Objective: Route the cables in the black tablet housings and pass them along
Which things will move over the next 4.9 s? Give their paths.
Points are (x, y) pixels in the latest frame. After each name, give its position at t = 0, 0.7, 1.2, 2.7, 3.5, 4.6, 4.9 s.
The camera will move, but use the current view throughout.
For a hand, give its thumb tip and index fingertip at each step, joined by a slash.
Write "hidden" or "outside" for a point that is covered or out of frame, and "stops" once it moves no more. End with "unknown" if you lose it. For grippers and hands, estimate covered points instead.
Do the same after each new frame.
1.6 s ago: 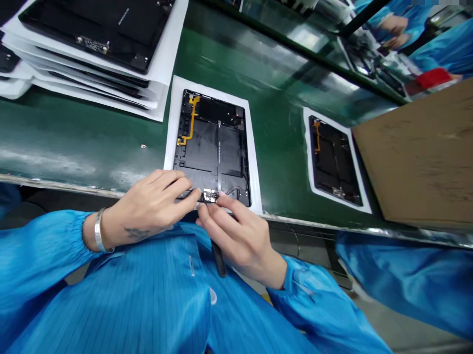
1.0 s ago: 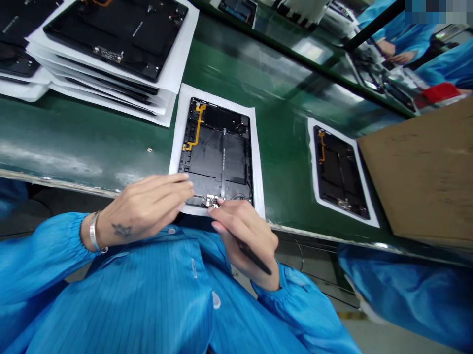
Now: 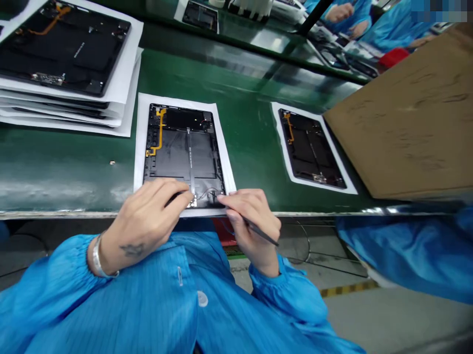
black pointed pry stick: (255, 227) (236, 229) (260, 217) (250, 216) (262, 184) (249, 210) (249, 209)
left hand: (177, 201)/(191, 195) (189, 207)/(201, 198) (193, 212)/(203, 196) (187, 206)/(201, 198) (189, 206)/(202, 199) (188, 205)/(200, 201) (192, 204)/(200, 201)
right hand: (228, 208)/(217, 199) (223, 206)/(218, 194) (235, 203)/(223, 199) (221, 209)/(210, 207) (234, 187)/(224, 190) (222, 207)/(211, 204) (228, 206)/(215, 204)

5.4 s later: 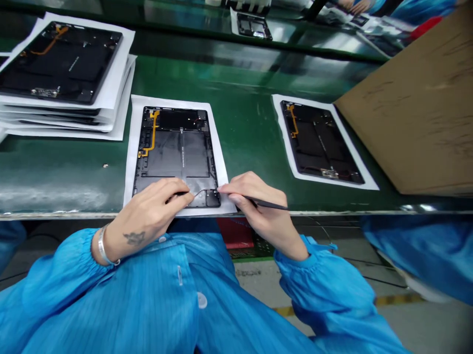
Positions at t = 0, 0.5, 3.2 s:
black tablet housing on white sheet: (176, 154) (176, 154) (59, 58)
black pointed pry stick: (259, 202) (260, 193) (234, 205)
left hand: (178, 202)/(195, 196) (177, 201)/(192, 195) (35, 6)/outside
right hand: (228, 195)/(218, 195) (234, 186)/(222, 192) (221, 200)/(200, 194)

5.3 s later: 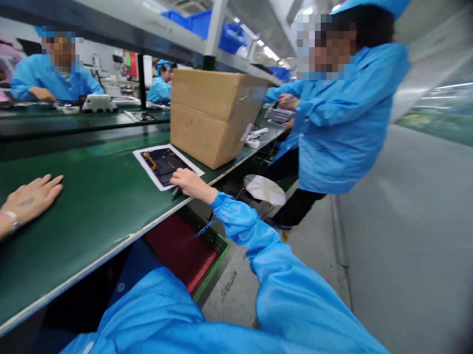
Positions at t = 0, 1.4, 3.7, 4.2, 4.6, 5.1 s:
black tablet housing on white sheet: (167, 165) (164, 162) (53, 228) stops
black pointed pry stick: (176, 192) (169, 184) (68, 250) (54, 271) (80, 263) (97, 262)
left hand: (61, 183)/(60, 177) (121, 178)/(123, 182) unknown
right hand: (182, 183)/(174, 187) (170, 178)/(167, 180) (52, 256)/(41, 261) (53, 277)/(45, 270) (51, 279)/(40, 272) (80, 267)/(62, 263)

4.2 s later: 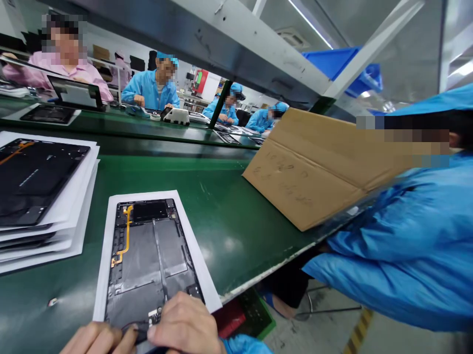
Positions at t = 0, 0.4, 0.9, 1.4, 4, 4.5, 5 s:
black pointed pry stick: (159, 348) outside outside outside outside outside outside
right hand: outside/(146, 335) outside/(147, 343) outside/(164, 335) (190, 339)/(177, 323) (123, 335)/(117, 347) (117, 324)/(112, 336) (119, 324)/(114, 342)

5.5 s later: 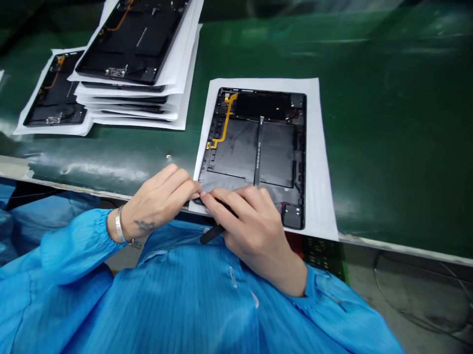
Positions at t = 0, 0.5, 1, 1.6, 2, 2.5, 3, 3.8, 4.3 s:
black pointed pry stick: (214, 233) (210, 229) (210, 227) (213, 234) (213, 232) (218, 242) (248, 216) hidden hidden
left hand: (197, 193)/(196, 195) (183, 194)/(195, 185) (185, 202)/(199, 194) (181, 198)/(195, 191) (190, 196)/(199, 190) (182, 203)/(206, 193) (195, 204)/(209, 162) (200, 200)/(210, 168) (197, 201)/(208, 168)
right hand: (220, 204)/(203, 195) (215, 205)/(200, 194) (209, 205)/(200, 194) (216, 205)/(203, 198) (215, 205)/(205, 195) (216, 207)/(208, 202) (245, 221)/(236, 182) (220, 202)/(203, 192) (211, 204)/(204, 200)

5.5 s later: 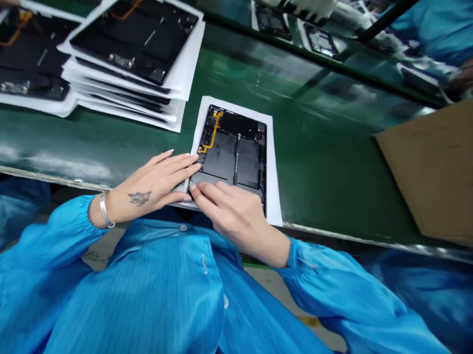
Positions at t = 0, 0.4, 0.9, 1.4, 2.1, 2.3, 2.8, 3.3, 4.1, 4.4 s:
black pointed pry stick: hidden (360, 240) (294, 256) (289, 241) (311, 244) (326, 247) (303, 235) (302, 206) (325, 229) (330, 223)
left hand: (189, 197)/(203, 167) (182, 192)/(193, 164) (230, 214)/(245, 205) (232, 213)/(244, 204) (234, 217)/(243, 207) (231, 215)/(243, 207) (231, 212)/(244, 207) stops
right hand: (203, 198)/(195, 193) (329, 214)/(315, 187) (264, 227)/(267, 221) (268, 216)/(264, 209) (281, 219)/(274, 212) (288, 222)/(278, 216) (270, 218)/(261, 217) (271, 205)/(259, 208) (289, 215)/(280, 213) (290, 211)/(279, 211)

